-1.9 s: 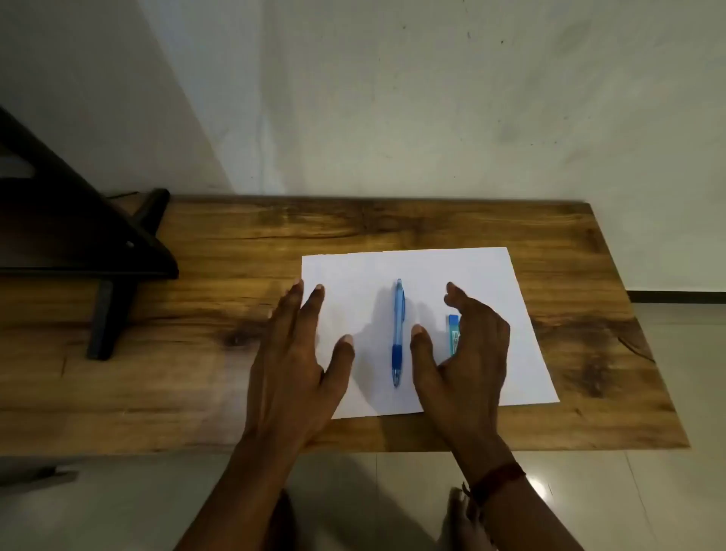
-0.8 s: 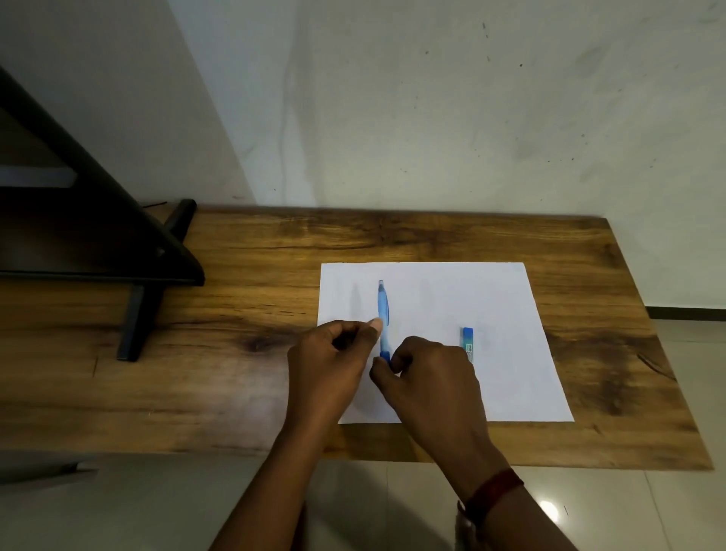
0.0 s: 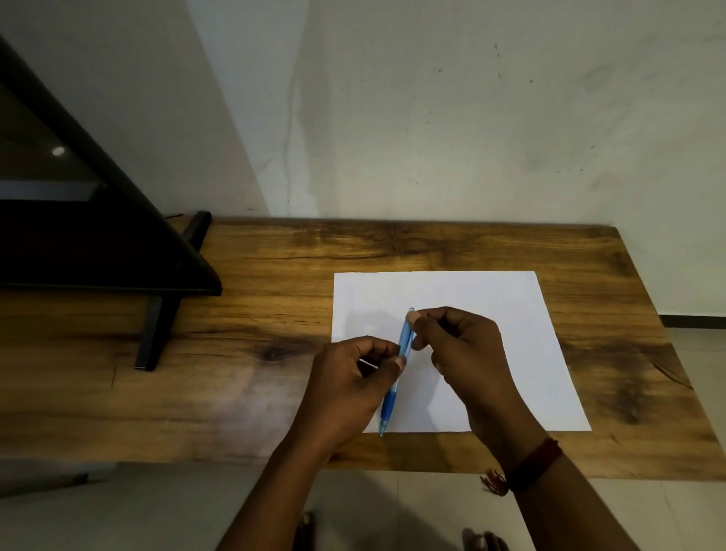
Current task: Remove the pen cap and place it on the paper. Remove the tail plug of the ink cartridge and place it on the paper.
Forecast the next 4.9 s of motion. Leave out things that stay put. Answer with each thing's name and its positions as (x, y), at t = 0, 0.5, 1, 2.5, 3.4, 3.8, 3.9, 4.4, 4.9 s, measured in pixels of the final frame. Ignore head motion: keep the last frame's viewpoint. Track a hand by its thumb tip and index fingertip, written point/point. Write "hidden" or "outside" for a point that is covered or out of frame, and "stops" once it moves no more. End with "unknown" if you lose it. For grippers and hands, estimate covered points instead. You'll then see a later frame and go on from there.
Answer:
blue mechanical pencil: (397, 370) (370, 363) (330, 356) (359, 357) (349, 361) (347, 361) (348, 362) (352, 366) (315, 353)
small translucent blue pencil cap: (412, 311) (414, 303) (378, 324) (358, 330) stops
tiny eraser tail plug: hidden (389, 321) (348, 315) (387, 321) (382, 325) (380, 325) (382, 326) (386, 331) (376, 344)
left hand: (401, 354)/(405, 349) (377, 357)/(375, 351) (342, 350)/(337, 346) (365, 358)/(366, 351) (356, 358)/(357, 353) (353, 360)/(355, 353) (354, 360)/(356, 353) (358, 364)/(362, 357) (326, 344)/(328, 344)
right hand: (414, 309)/(408, 324) (413, 298)/(414, 311) (377, 316)/(387, 325) (390, 308)/(385, 320) (382, 312)/(379, 324) (380, 313)/(378, 324) (382, 315)/(380, 323) (388, 321)/(381, 325) (378, 331)/(378, 333)

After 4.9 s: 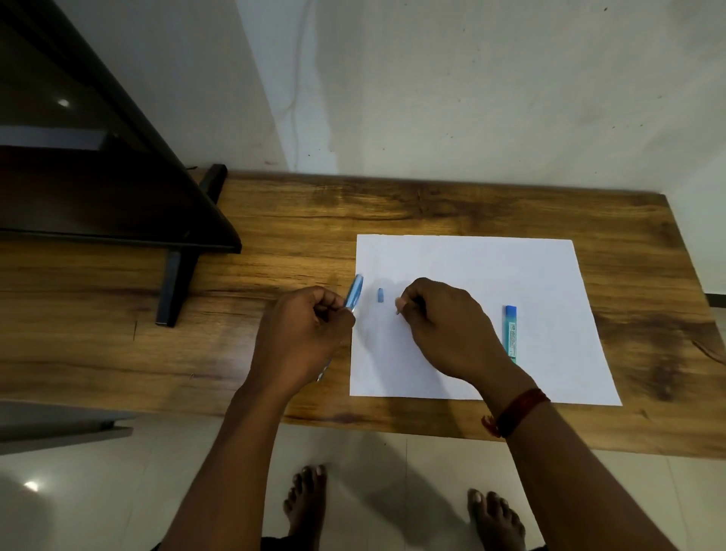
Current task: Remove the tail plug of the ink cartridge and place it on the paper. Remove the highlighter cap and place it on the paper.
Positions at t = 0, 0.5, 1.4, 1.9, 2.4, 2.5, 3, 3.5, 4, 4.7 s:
blue mechanical pencil: (344, 317) (333, 321) (436, 328) (447, 327) (463, 308) stops
teal lead refill case: (510, 339) (510, 339) (510, 339) (510, 339) (510, 339) (518, 343) (528, 314) (514, 320) (516, 309) (500, 296)
blue refill case cap: (510, 311) (510, 311) (510, 311) (510, 311) (510, 311) (513, 311) (507, 294) (504, 287) (527, 291) (541, 305)
left hand: (349, 308)/(351, 308) (346, 300)/(345, 301) (424, 304)/(425, 305) (383, 285)/(388, 298) (433, 293)/(430, 304) (441, 293)/(437, 304) (500, 298)/(487, 295) (508, 301)/(500, 291) (506, 315)/(499, 301) (491, 303)/(491, 287)
right hand: (402, 297)/(402, 300) (388, 303)/(393, 302) (414, 331)/(430, 349) (424, 329)/(441, 349) (504, 317)/(529, 316) (501, 322)/(539, 307) (502, 318)/(555, 284) (531, 288)/(526, 273) (534, 286)/(526, 287) (545, 306)/(546, 300)

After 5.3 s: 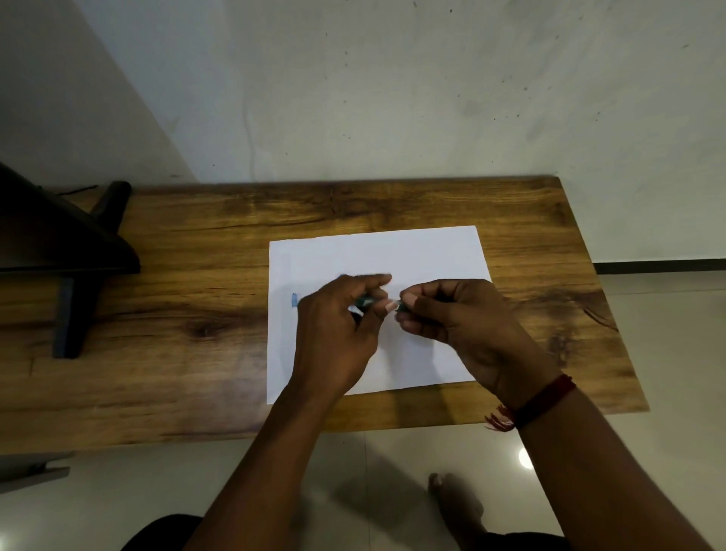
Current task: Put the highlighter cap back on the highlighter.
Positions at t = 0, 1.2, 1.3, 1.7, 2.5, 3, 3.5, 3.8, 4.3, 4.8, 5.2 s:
teal lead refill case: (378, 304) (332, 267) (319, 268) (316, 275) (314, 272) (346, 269) (366, 282) (364, 293) (364, 293) (363, 294) (378, 291)
blue refill case cap: hidden (447, 290) (447, 290) (447, 290) (447, 290) (448, 291) (447, 292) (432, 278) (391, 277) stops
left hand: (391, 296)/(383, 267) (335, 255)/(312, 237) (323, 255)/(304, 249) (324, 272)/(310, 283) (325, 274)/(307, 278) (342, 273)/(350, 268) (361, 287)/(365, 273) (369, 289)/(369, 280) (373, 288)/(369, 277) (374, 286)/(370, 276) (386, 291)/(375, 279)
right hand: (409, 301)/(400, 297) (381, 307)/(384, 295) (386, 302)/(394, 287) (373, 295)/(390, 278) (376, 289)/(391, 273) (455, 285)/(457, 278) (446, 294)/(453, 279) (438, 277)/(432, 275) (402, 275)/(387, 271) (399, 277)/(387, 274) (396, 278)/(390, 268)

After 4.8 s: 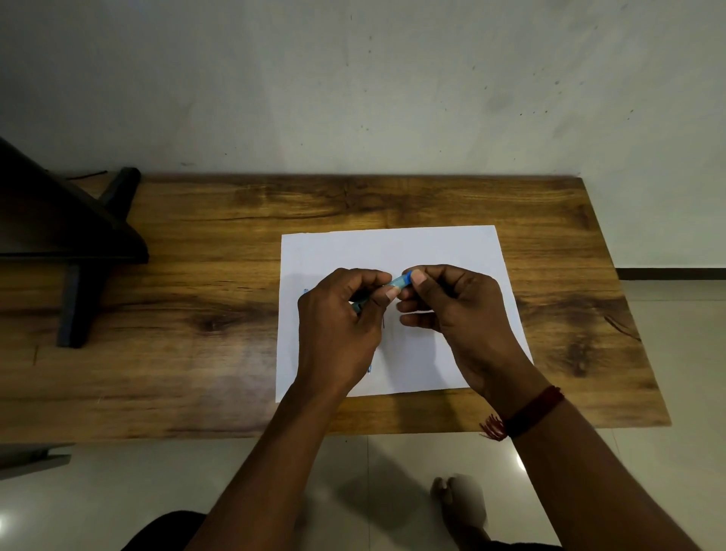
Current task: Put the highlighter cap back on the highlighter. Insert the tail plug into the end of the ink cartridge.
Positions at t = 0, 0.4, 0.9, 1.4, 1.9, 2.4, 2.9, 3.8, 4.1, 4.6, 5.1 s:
blue mechanical pencil: (363, 321) (363, 321) (363, 321) (363, 321) (363, 321) (363, 319) (362, 316) (380, 325) stops
teal lead refill case: (381, 293) (396, 291) (456, 296) (450, 313) hidden hidden hidden (451, 318) stops
blue refill case cap: (407, 278) (409, 279) (459, 263) (445, 283) hidden hidden hidden hidden hidden hidden hidden
thin black pencil lead: (383, 322) (383, 322) (383, 322) (383, 322) (383, 322) (381, 317) (383, 314) (424, 271) (426, 269) (424, 269) hidden
left hand: (390, 285)/(386, 274) (402, 291)/(391, 278) (387, 269)/(353, 274) (328, 276)/(310, 290) (369, 311)/(353, 325) (374, 320)/(358, 326) (364, 315)/(358, 327) (381, 331)/(374, 330) stops
right hand: (416, 276)/(403, 272) (414, 277)/(407, 266) (452, 273)/(469, 252) (445, 284)/(459, 263) (383, 318)/(389, 296) (381, 319)/(383, 299) (381, 314)/(389, 308) (436, 261)/(436, 249) stops

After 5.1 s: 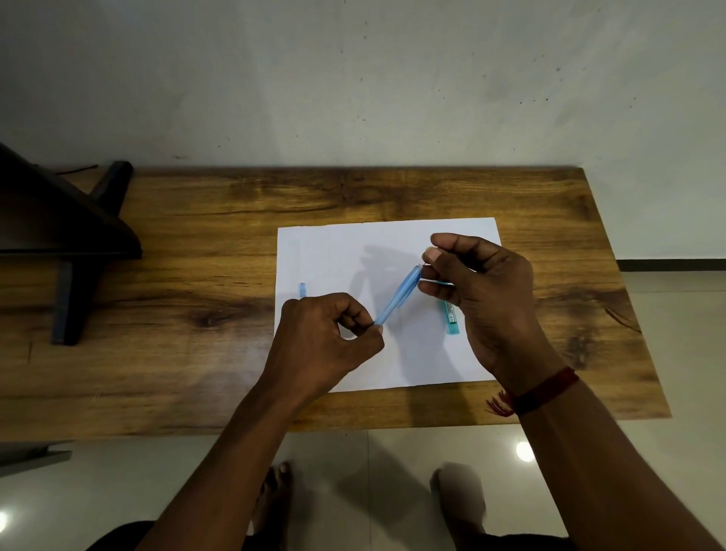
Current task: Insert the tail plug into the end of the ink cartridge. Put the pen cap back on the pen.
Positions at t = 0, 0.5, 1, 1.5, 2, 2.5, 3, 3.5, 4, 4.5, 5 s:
blue mechanical pencil: (380, 320) (382, 321) (374, 312) (334, 294) (246, 265) (273, 280) (311, 298) (323, 300) (323, 298) (321, 299) (316, 301)
tiny eraser tail plug: hidden hidden hidden hidden (318, 309) (314, 308) (366, 251) (368, 260) (368, 259) (369, 261) (365, 267)
left hand: (381, 327)/(372, 325) (382, 328)/(373, 325) (379, 320)/(373, 298) (334, 300)/(329, 286) (259, 278)/(250, 270) (277, 290)/(270, 271) (311, 304)/(309, 287) (320, 308)/(318, 289) (321, 307)/(319, 288) (318, 308)/(315, 289) (314, 310)/(310, 289)
right hand: (433, 254)/(433, 240) (432, 256)/(432, 242) (447, 217)/(401, 240) (384, 215)/(353, 230) (315, 305)/(318, 295) (314, 301)/(318, 295) (370, 249)/(372, 241) (379, 256)/(375, 245) (379, 258)/(374, 246) (377, 261)/(372, 250) (373, 265)/(369, 258)

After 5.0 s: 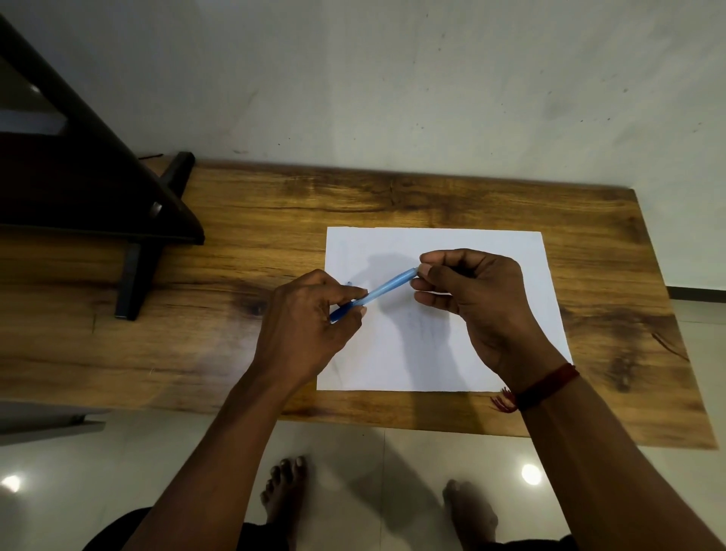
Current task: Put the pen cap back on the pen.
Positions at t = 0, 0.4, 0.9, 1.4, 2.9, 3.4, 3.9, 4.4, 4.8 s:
blue mechanical pencil: (366, 299) (358, 298) (345, 297) (313, 289) (344, 303) (377, 317) (393, 316) (411, 311) (420, 310)
small translucent blue pencil cap: (349, 284) (349, 284) (350, 285) (350, 286) (412, 253) (431, 272) (444, 277) (468, 271) (475, 269)
tiny eraser tail plug: (419, 270) (409, 268) (375, 244) (317, 232) (377, 253) hidden hidden hidden hidden
left hand: (366, 307)/(362, 287) (359, 305)/(355, 284) (345, 305)/(343, 289) (319, 299)/(318, 290) (349, 312)/(347, 297) (379, 324)/(378, 307) (393, 326)/(392, 308) (408, 319)/(409, 302) (421, 313)/(421, 302)
right hand: (426, 269)/(423, 262) (416, 268)/(412, 262) (395, 249)/(392, 235) (351, 290)/(354, 269) (415, 258)/(410, 241) (440, 269)/(431, 263) (452, 273)/(443, 270) (481, 255)/(461, 262) (481, 258)/(465, 266)

